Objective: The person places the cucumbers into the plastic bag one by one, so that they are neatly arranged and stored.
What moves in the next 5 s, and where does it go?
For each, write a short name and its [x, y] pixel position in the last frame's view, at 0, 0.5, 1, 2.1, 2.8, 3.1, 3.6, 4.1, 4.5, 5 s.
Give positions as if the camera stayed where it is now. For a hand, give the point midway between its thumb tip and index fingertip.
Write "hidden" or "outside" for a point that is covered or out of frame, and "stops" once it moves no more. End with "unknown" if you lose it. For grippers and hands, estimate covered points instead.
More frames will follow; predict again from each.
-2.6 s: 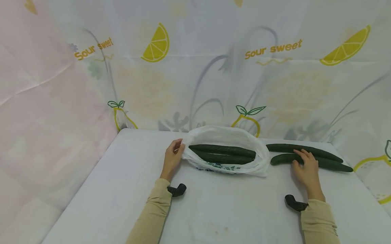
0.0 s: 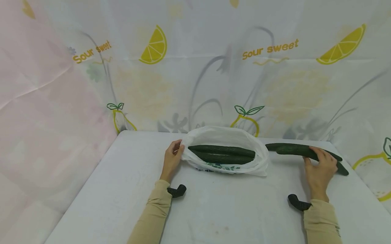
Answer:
long dark green cucumber: [314, 154] [318, 149] [326, 145] hidden [300, 129] [281, 131] [249, 133] [240, 133] [231, 132] [222, 136]
right hand: [306, 151] [313, 145] [324, 141] unknown

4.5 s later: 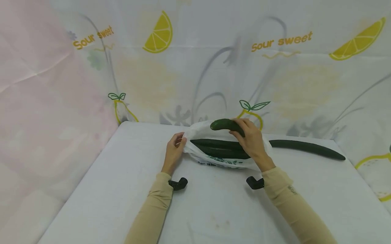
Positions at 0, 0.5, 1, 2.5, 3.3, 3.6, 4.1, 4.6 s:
long dark green cucumber: [236, 127] [226, 131] [221, 134] stops
right hand: [228, 127] [219, 130] [214, 134] [210, 135] stops

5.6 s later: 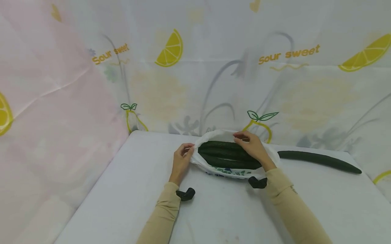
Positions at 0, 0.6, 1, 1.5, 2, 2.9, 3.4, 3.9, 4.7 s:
long dark green cucumber: [320, 159] [320, 159] [320, 159] [320, 159] [320, 158] [323, 164] [320, 153] [302, 133] [269, 118]
right hand: [231, 138] [259, 140] [283, 146] [310, 154] [314, 156] [316, 162] [320, 155] [306, 139] [270, 124]

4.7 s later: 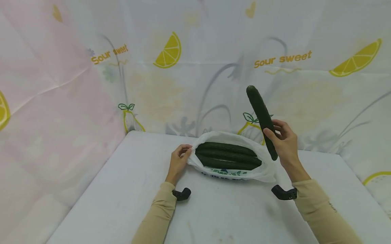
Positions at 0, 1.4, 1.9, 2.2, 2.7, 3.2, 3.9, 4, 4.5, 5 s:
long dark green cucumber: [263, 120] [236, 141] [231, 148] [230, 150] [228, 152] [228, 153] [229, 155] stops
right hand: [264, 126] [240, 146] [236, 152] [234, 153] [231, 154] stops

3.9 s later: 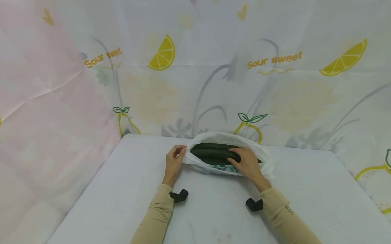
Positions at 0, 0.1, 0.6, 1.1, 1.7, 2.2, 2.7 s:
right hand: [225, 155] [225, 155] [225, 156] [228, 156] [230, 157] [246, 155] [273, 162]

